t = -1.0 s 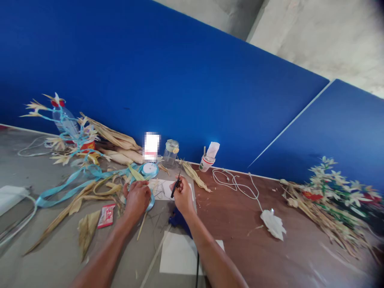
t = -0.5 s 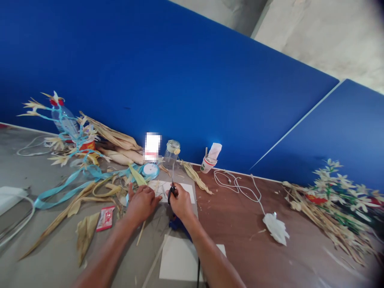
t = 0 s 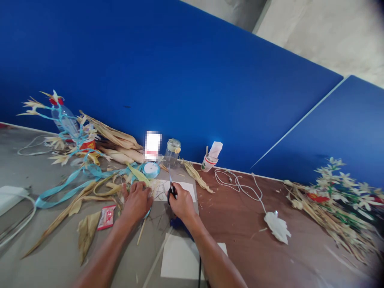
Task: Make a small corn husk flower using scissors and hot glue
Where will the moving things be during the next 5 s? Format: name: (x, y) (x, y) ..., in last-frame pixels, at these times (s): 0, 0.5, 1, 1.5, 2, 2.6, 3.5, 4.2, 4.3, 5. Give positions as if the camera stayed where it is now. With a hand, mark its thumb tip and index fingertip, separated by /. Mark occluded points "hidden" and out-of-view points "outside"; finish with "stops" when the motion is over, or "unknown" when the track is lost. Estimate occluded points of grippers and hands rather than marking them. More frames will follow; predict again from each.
black-handled scissors: (172, 187) (170, 190) (160, 195) (165, 194) (164, 194) (158, 195) (161, 193) (157, 189) stops
left hand: (152, 195)/(153, 190) (141, 185)/(145, 182) (137, 183)/(139, 176) (146, 186)/(142, 187) (135, 186)/(139, 182) (139, 184)/(144, 178) (144, 185)/(148, 182) (146, 188)/(150, 185) (146, 189)/(151, 182) (143, 186)/(144, 187)
right hand: (170, 192)/(170, 184) (170, 196)/(173, 187) (159, 204)/(163, 191) (164, 196)/(165, 194) (164, 199)/(165, 193) (160, 204)/(163, 192) (160, 202)/(158, 193) (160, 196)/(160, 185) (161, 196)/(163, 181) (163, 196)/(161, 187)

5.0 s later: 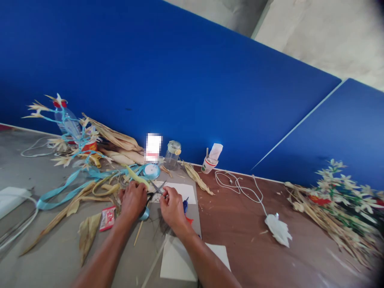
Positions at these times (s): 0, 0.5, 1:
left hand: (144, 188)/(145, 189) (149, 189)/(149, 186) (139, 183)/(133, 179)

